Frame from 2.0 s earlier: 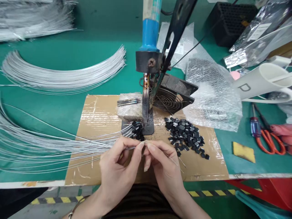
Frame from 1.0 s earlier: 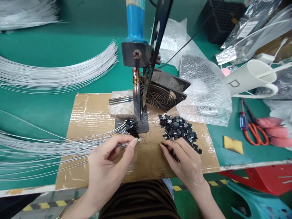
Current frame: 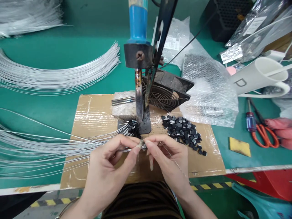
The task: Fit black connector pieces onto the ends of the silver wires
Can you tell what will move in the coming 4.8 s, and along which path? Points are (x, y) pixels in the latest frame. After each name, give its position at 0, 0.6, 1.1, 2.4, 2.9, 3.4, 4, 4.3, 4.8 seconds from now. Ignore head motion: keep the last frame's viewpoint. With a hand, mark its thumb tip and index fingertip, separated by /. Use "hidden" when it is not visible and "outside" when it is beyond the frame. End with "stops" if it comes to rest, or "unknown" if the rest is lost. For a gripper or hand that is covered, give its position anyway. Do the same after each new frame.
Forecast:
thin solder wire: (174, 161) (172, 159) (166, 151) (163, 151) (163, 151) (162, 153) stops
few silver wires: (66, 137) (66, 137) (64, 131) (64, 122) (62, 122) (62, 123) (61, 123) stops
small black connector piece: (144, 145) (143, 144) (144, 136) (141, 125) stops
left hand: (139, 147)/(140, 153) (138, 146)/(140, 151) (137, 138)/(138, 142) (135, 127)/(136, 130) (134, 128)/(135, 131) stops
right hand: (145, 143)/(143, 144) (147, 142)/(143, 142) (163, 141)/(159, 135) (148, 136)/(153, 143) (148, 137)/(152, 143) (147, 138)/(150, 144) stops

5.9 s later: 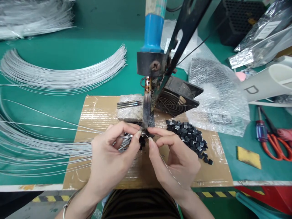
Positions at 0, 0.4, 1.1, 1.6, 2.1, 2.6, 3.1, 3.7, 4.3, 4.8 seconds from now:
thin solder wire: (165, 163) (165, 163) (165, 163) (165, 163) (165, 163) (164, 162) (207, 148) (222, 153) (217, 148) (217, 150)
few silver wires: (67, 126) (66, 126) (66, 126) (65, 127) (65, 126) (65, 126) (58, 136) hidden hidden hidden
small black connector piece: (146, 133) (147, 133) (147, 133) (147, 133) (147, 133) (147, 134) (135, 138) hidden hidden hidden
few silver wires: hidden hidden hidden hidden hidden hidden hidden hidden (59, 90) outside
left hand: (138, 134)/(139, 138) (137, 135)/(140, 139) (138, 134)/(140, 138) (137, 135)/(140, 139) (138, 135)/(140, 139) (137, 136)/(140, 140) (125, 139)/(128, 141) (97, 108)/(98, 106) (101, 79)/(98, 80) (70, 89)/(67, 92)
right hand: (151, 144)/(152, 149) (151, 143)/(152, 147) (150, 143)/(151, 146) (151, 143)/(151, 146) (150, 143)/(151, 145) (151, 144)/(151, 147) (215, 143)/(197, 136) (238, 150)/(212, 138) (229, 145)/(211, 138) (228, 146)/(208, 140)

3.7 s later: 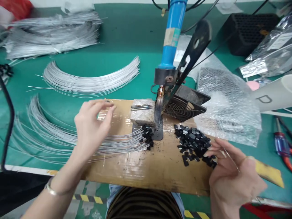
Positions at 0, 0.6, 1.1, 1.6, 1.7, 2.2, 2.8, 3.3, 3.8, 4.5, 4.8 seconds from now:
thin solder wire: (232, 160) (226, 155) (226, 156) (169, 173) (169, 171) (168, 174) (174, 173) (180, 162) stops
few silver wires: hidden (85, 93) (45, 93) (74, 139) (73, 141) (84, 138) (91, 124) (90, 129) (94, 129) stops
left hand: (114, 109)/(115, 107) (117, 85)/(115, 85) (98, 92)/(95, 95) unknown
right hand: (248, 157)/(221, 144) (239, 152)/(220, 144) (238, 153)/(217, 146) (146, 166)/(145, 165) (145, 165)/(144, 169) (144, 171)/(144, 174) (154, 164)/(154, 172) (168, 149)/(159, 149) (155, 152)/(150, 151) (156, 151)/(153, 154) (157, 150)/(154, 152)

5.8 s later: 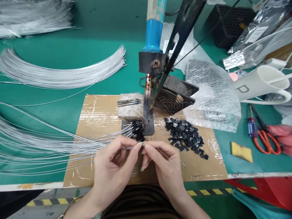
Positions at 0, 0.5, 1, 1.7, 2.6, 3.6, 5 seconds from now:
thin solder wire: (169, 159) (170, 160) (171, 156) (172, 158) (205, 163) (186, 160) (167, 150)
few silver wires: (69, 133) (70, 133) (70, 133) (69, 133) (80, 137) (74, 134) (73, 128)
small black connector piece: hidden hidden hidden hidden (176, 147) (158, 144) (146, 137)
left hand: (137, 147)/(137, 150) (137, 147)/(138, 151) (138, 148)/(138, 152) (139, 147)/(139, 151) (137, 146)/(138, 147) (137, 145)/(138, 148) (140, 137)/(140, 141)
right hand: (146, 147)/(143, 147) (147, 147)/(145, 149) (148, 146)/(145, 151) (149, 147)/(146, 148) (180, 143)/(176, 140) (158, 141)/(158, 142) (165, 142)/(161, 140)

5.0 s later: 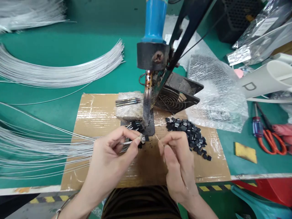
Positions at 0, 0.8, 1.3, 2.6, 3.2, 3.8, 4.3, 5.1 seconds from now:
few silver wires: (66, 131) (70, 123) (69, 122) (66, 121) (65, 121) (64, 121) stops
small black connector piece: (146, 139) (147, 130) stops
left hand: (140, 139)/(140, 143) (140, 132)/(140, 134) (139, 131)/(139, 133) (139, 131)/(140, 133) (139, 132)/(140, 135) stops
right hand: (166, 145)/(162, 143) (155, 141)/(161, 149) (156, 140)/(162, 148) (154, 142)/(159, 150) (154, 142)/(158, 149) (154, 142)/(157, 149) (154, 141)/(157, 149) (153, 141)/(155, 148)

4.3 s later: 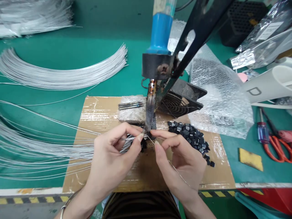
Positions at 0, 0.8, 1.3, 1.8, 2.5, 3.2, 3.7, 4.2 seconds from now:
few silver wires: (68, 125) (67, 125) (68, 125) (67, 124) (66, 124) (65, 125) (65, 125) (52, 147)
small black connector piece: (149, 135) (149, 135) (150, 136) (149, 135) (149, 136) (149, 137) (149, 137) (133, 140)
left hand: (141, 136)/(142, 140) (141, 137)/(142, 140) (140, 136)/(143, 139) (141, 137)/(143, 140) (141, 138)/(143, 141) (140, 138)/(142, 142) (141, 138)/(143, 142) (125, 145)/(130, 142)
right hand: (156, 146)/(159, 154) (155, 146)/(158, 153) (155, 147)/(157, 152) (154, 148)/(156, 153) stops

